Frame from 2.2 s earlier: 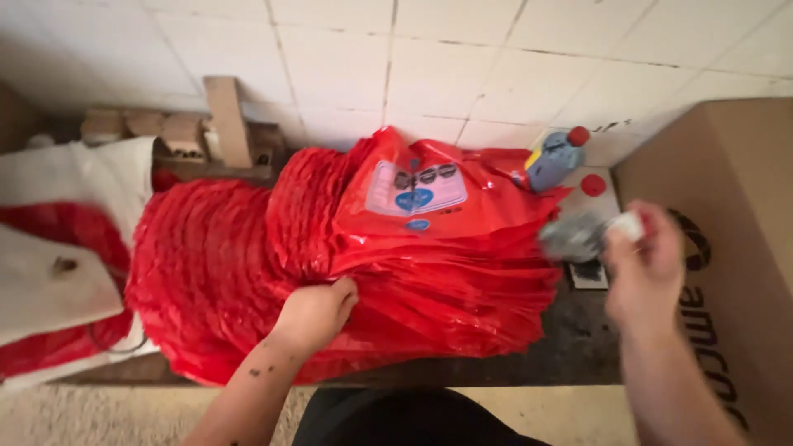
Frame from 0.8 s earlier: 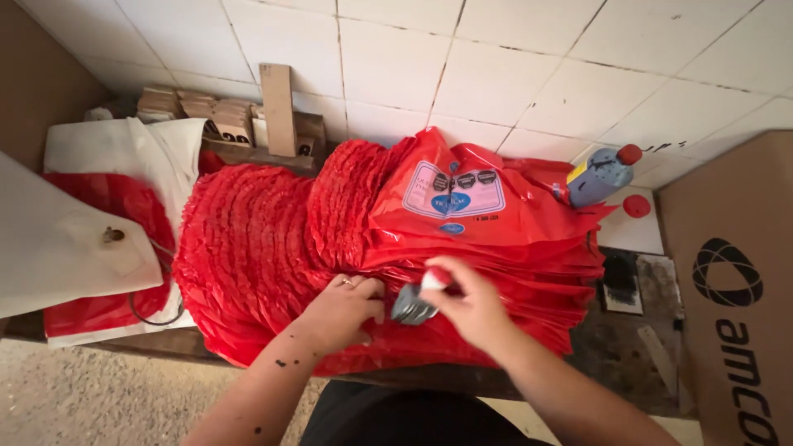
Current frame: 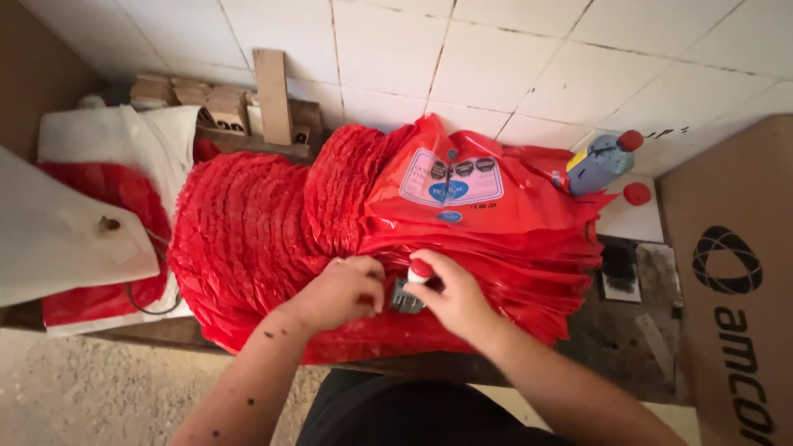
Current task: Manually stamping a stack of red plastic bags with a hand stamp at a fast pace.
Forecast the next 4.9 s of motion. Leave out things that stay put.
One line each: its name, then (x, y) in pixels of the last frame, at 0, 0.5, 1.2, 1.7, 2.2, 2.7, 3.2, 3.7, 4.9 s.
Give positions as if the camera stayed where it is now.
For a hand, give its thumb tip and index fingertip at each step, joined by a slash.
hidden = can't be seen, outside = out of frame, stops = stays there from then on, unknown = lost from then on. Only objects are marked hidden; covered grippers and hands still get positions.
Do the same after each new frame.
grey hand stamp with red and white handle: (413, 286) (431, 311) (411, 290) (687, 239) (648, 248) (678, 245) (389, 313) (455, 300) (402, 320)
left hand: (371, 314)/(379, 314) (378, 287)/(376, 295) (380, 284)/(380, 277) (367, 296)/(381, 283) (358, 330)/(384, 293) (369, 313)/(362, 313) (362, 278)/(358, 282) (359, 316)/(357, 307) (363, 286)/(364, 287)
right hand: (407, 289)/(413, 258) (431, 322)/(441, 287) (407, 291)/(413, 258) (691, 242)/(717, 216) (652, 249)/(668, 226) (702, 249)/(733, 235) (387, 321)/(397, 298) (470, 303)/(493, 270) (405, 332)/(423, 300)

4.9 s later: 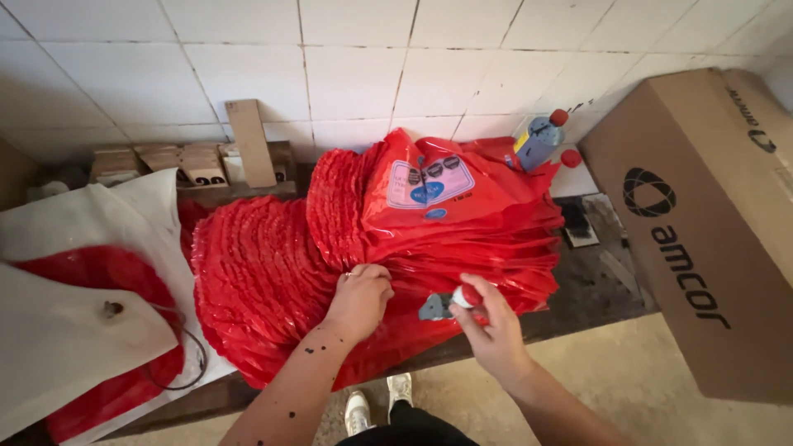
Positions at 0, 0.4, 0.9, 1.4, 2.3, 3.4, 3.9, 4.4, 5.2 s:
grey hand stamp with red and white handle: (449, 302) (423, 304) (523, 241) (608, 193) (592, 200) (458, 298) (448, 276) (460, 312) (623, 191)
left hand: (390, 292)/(389, 293) (383, 280)/(385, 281) (378, 302)/(395, 296) (403, 300)/(403, 287) (408, 309)/(406, 312) (395, 293)/(393, 293) (400, 331)/(396, 310) (397, 283)/(394, 285) (406, 284)/(401, 282)
right hand: (455, 310)/(461, 280) (426, 309)/(430, 288) (535, 243)/(549, 214) (615, 195)/(620, 175) (614, 192)/(624, 169) (461, 302)/(466, 268) (453, 273)/(456, 240) (470, 318)/(469, 293) (628, 193)/(644, 171)

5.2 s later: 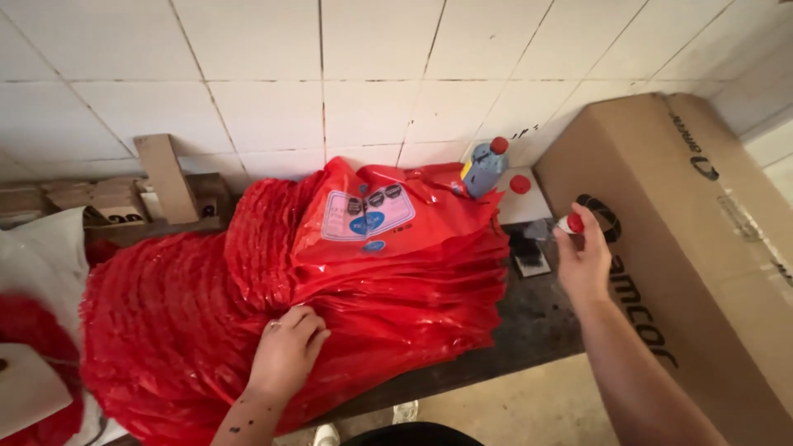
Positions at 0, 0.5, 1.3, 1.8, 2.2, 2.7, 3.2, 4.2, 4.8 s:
grey hand stamp with red and white handle: (554, 228) (536, 223) (429, 322) (370, 358) (354, 331) (369, 356) (370, 308) (369, 313) (556, 225)
left hand: (326, 332)/(321, 330) (325, 337)/(323, 336) (326, 369)/(323, 353) (317, 324)/(312, 329) (324, 375)/(319, 354) (322, 327)/(319, 328) (324, 372)/(318, 356) (326, 382)/(323, 354) (331, 348)/(329, 350)
right hand: (559, 231)/(574, 208) (540, 224)/(546, 204) (443, 325)/(444, 288) (375, 365)/(378, 332) (354, 330)/(358, 296) (371, 364)/(374, 329) (379, 298)/(386, 265) (374, 310)/(376, 279) (561, 227)/(570, 205)

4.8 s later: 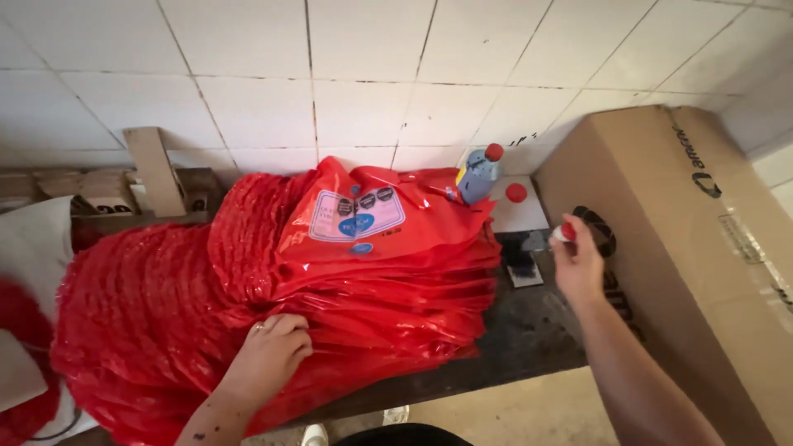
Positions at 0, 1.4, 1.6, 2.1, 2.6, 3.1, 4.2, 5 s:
grey hand stamp with red and white handle: (549, 238) (319, 345) (331, 324) (374, 361) (325, 333) (375, 334) (540, 241) (543, 221)
left hand: (310, 352)/(308, 354) (299, 370)/(302, 337) (301, 385)/(295, 363) (297, 335)/(285, 341) (301, 372)/(302, 354) (311, 339)/(305, 334) (308, 354)/(304, 338) (303, 357)/(308, 358)
right hand: (554, 240)/(564, 218) (318, 354)/(319, 327) (334, 322)/(339, 285) (382, 362)/(387, 327) (322, 338)/(325, 309) (383, 334)/(394, 298) (544, 242)/(555, 220) (555, 216)/(570, 200)

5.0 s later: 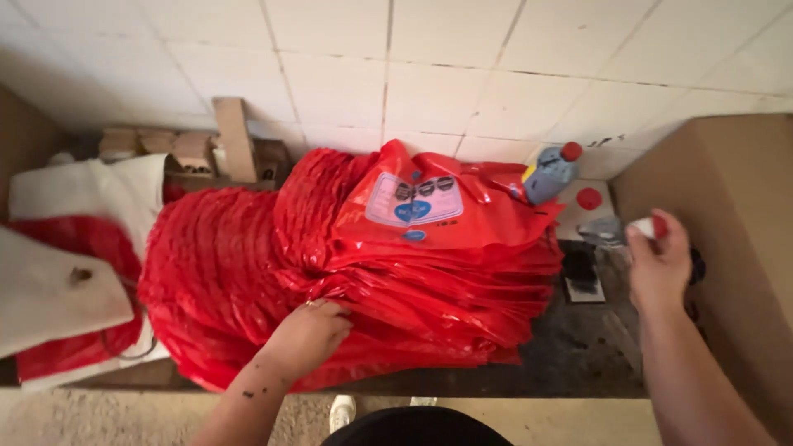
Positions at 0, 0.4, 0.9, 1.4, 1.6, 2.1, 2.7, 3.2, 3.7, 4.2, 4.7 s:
grey hand stamp with red and white handle: (618, 232) (523, 293) (359, 325) (430, 295) (384, 333) (407, 293) (605, 250) (593, 245) (607, 255) (350, 320) (404, 316)
left hand: (346, 330)/(350, 332) (346, 329)/(340, 329) (332, 298)/(338, 299) (342, 328)/(339, 322) (342, 306)/(341, 304) (330, 354)/(335, 326) (345, 325)/(344, 326) (343, 326)/(347, 319) (339, 296)/(336, 296) (339, 322)/(335, 294) (341, 315)/(336, 309)
right hand: (634, 229)/(656, 213) (546, 298)/(558, 264) (357, 332)/(361, 309) (441, 296)/(459, 263) (388, 338)/(398, 306) (417, 292)/(432, 258) (612, 253)/(625, 229) (597, 248)/(609, 230) (624, 257)/(656, 241) (348, 323)/(353, 300) (415, 324)/(434, 288)

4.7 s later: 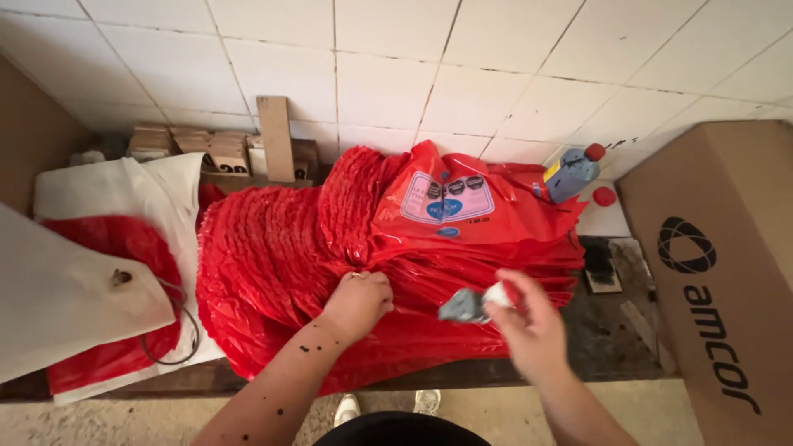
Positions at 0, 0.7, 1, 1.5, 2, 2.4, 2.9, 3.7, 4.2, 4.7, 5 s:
grey hand stamp with red and white handle: (477, 302) (502, 274) (640, 242) (623, 239) (643, 223) (449, 308) (458, 272) (501, 276) (648, 248) (626, 238) (644, 225)
left hand: (392, 308)/(385, 303) (387, 328)/(383, 317) (393, 302)/(390, 302) (388, 309)/(385, 310) (391, 315)/(397, 294) (379, 326)/(390, 294) (379, 315)/(376, 306) (377, 340)/(385, 318) (387, 321)/(384, 326) (386, 310)/(378, 309) (390, 291)/(381, 294)
right hand: (489, 309)/(504, 274) (512, 280)/(530, 248) (652, 248)/(680, 227) (629, 242)/(639, 223) (652, 222)/(668, 204) (449, 318)/(454, 288) (467, 275)/(479, 242) (514, 278)/(525, 248) (657, 251)/(668, 227) (630, 238)/(643, 216) (656, 224)/(674, 205)

